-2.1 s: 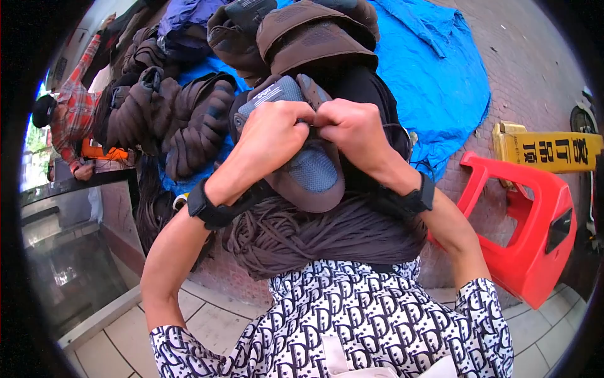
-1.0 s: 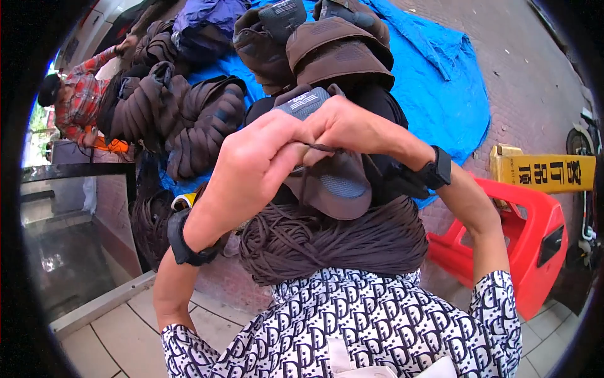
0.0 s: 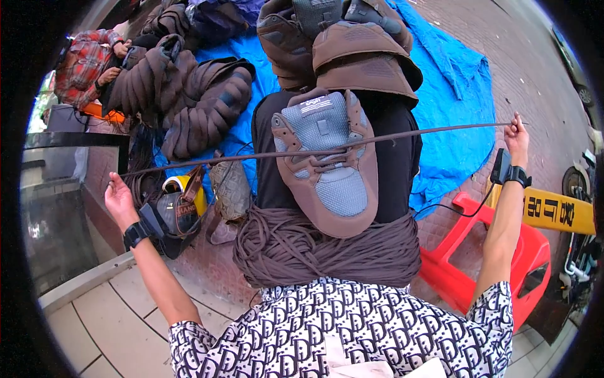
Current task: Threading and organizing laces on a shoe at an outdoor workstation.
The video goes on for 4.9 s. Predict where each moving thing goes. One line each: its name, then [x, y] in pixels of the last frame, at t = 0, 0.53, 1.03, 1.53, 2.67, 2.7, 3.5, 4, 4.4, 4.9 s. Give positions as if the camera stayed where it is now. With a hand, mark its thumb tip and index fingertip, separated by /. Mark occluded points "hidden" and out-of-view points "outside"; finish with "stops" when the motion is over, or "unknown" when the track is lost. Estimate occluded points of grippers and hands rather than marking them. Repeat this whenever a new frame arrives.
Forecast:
dark brown shoelace: [323, 151] [318, 148] [313, 155] [298, 149] [315, 150] [315, 150] [300, 150] [303, 156] stops
left hand: [108, 184]/[108, 178] [87, 153]/[89, 147] [72, 112]/[77, 106] [91, 111]/[96, 102] [112, 175]/[114, 176] [112, 181]/[115, 181] [281, 143]/[282, 138] [286, 155]/[288, 147] [295, 156]/[294, 155] [290, 155]/[287, 146]
right hand: [519, 115]/[515, 111] [554, 108]/[552, 95] [559, 88]/[550, 74] [325, 161]/[329, 158] [541, 92]/[537, 85] [538, 95]/[534, 89] [323, 155]/[321, 146] [322, 168]/[321, 159] [316, 170]/[318, 161] [322, 172]/[321, 161]

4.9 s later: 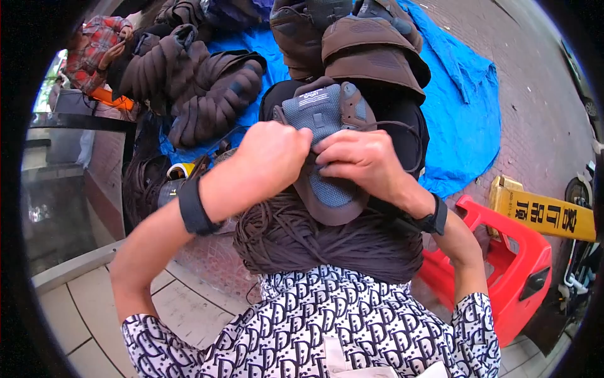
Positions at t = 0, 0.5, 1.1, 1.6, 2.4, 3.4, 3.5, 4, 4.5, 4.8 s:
brown and blue mesh shoe upper: [327, 151] [318, 152] [327, 153] [331, 152] [326, 156] [331, 155] [327, 156] [342, 160] [334, 154] [336, 157]
dark brown shoelace: [314, 153] [321, 145] [333, 144] [340, 145] [333, 146] [330, 144] [325, 148] [339, 132] [330, 129] [332, 134]
left hand: [296, 151]/[294, 142] [292, 142]/[289, 138] [331, 118]/[329, 112] [335, 123]/[334, 119] [342, 131]/[342, 134] [313, 124]/[317, 128] [293, 126]/[301, 124] [294, 131]/[311, 125] [108, 164]/[108, 147] [112, 169]/[112, 156]
right hand: [328, 170]/[328, 159] [364, 133]/[363, 123] [361, 130]/[365, 126] [364, 130]/[368, 131] [359, 135]/[363, 126] [360, 120]/[357, 99] [355, 115]/[349, 96] [327, 108]/[319, 107] [502, 81]/[496, 75] [511, 83]/[504, 77]

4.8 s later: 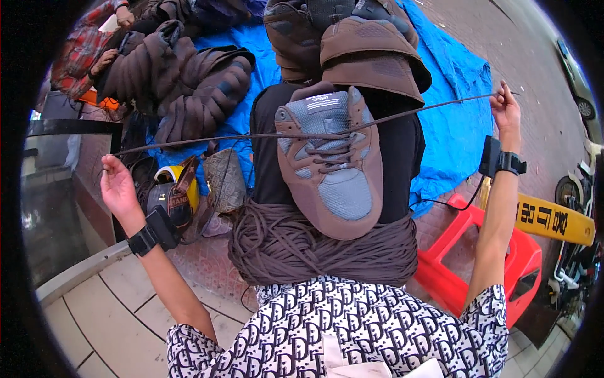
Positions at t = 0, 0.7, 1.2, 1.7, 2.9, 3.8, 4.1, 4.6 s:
brown and blue mesh shoe upper: [330, 159] [328, 161] [330, 164] [327, 158] [334, 162] [315, 154] [319, 154] [327, 145]
dark brown shoelace: [327, 137] [325, 138] [326, 144] [322, 143] [320, 154] [310, 143] [316, 140] [326, 130]
left hand: [103, 173]/[103, 159] [97, 144]/[101, 138] [112, 175]/[116, 170] [227, 92]/[237, 85] [299, 149]/[301, 140] [284, 135]/[273, 142] [289, 130]/[281, 124] [310, 109]/[304, 103]
right hand: [506, 85]/[499, 79] [546, 95]/[531, 82] [481, 98]/[484, 104] [410, 108]/[402, 95] [330, 144]/[324, 135] [362, 125]/[354, 110] [363, 131]/[358, 124] [363, 127]/[359, 119]

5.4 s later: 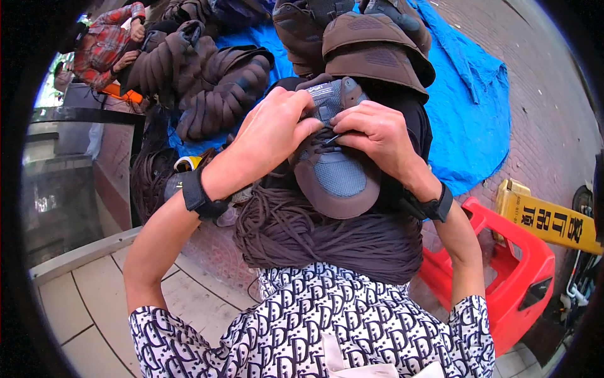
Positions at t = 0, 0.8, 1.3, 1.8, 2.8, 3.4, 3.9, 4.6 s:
brown and blue mesh shoe upper: [332, 148] [331, 149] [327, 150] [329, 150] [336, 149] [344, 144] stops
dark brown shoelace: [325, 138] [319, 141] [314, 139] [319, 137] [329, 127] [334, 124] stops
left hand: [309, 120]/[306, 109] [305, 106]/[304, 102] [297, 112]/[294, 110] [313, 114]/[311, 111] [313, 113]/[319, 100] [319, 108]/[324, 94] [323, 110]/[324, 104] [322, 108]/[327, 100]
right hand: [340, 142]/[343, 131] [335, 141]/[337, 130] [328, 141]/[331, 130] [334, 140]/[337, 130] [337, 106]/[332, 104] [347, 101]/[338, 94] stops

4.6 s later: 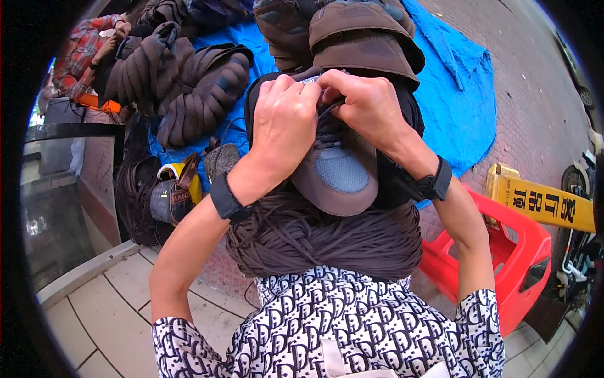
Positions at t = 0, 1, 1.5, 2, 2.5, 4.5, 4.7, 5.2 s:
brown and blue mesh shoe upper: [333, 144] [344, 151] [335, 147] stops
dark brown shoelace: [327, 123] [354, 127] [364, 142] [341, 136] [340, 133] [341, 130] [332, 136] [333, 139]
left hand: [309, 104]/[315, 94] [338, 114]/[339, 102] [342, 152]/[347, 143] [329, 121]/[331, 113] [328, 111]/[328, 106] [329, 107]/[329, 101] [332, 108]/[332, 99] [315, 119]/[316, 119]
right hand: [334, 96]/[326, 90] [360, 102]/[333, 74] [364, 115]/[357, 99] [360, 123]/[355, 115] [357, 114]/[365, 114] [352, 109]/[338, 81] [353, 113]/[340, 83] [357, 108]/[347, 83]

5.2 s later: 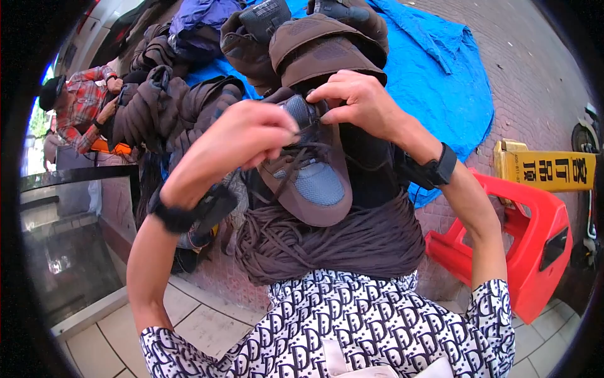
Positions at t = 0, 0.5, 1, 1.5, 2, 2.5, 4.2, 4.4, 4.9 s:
dark brown shoelace: [304, 151] [298, 148] [290, 142] [299, 141] [301, 141] [298, 137] [304, 153] stops
left hand: [281, 137]/[284, 137] [280, 122]/[282, 105] [276, 114]/[275, 111] [296, 163]/[293, 157] [301, 162]/[296, 155] [302, 158]/[297, 151] [275, 129]/[273, 124] [279, 135]/[279, 129] [280, 140]/[282, 130]
right hand: [323, 117]/[306, 96] [316, 124]/[309, 112] [276, 100]/[272, 93] [305, 122]/[301, 117] [313, 127]/[312, 124] [309, 127]/[314, 125] [311, 130]/[314, 124] [308, 132]/[311, 126] [302, 131]/[307, 126]

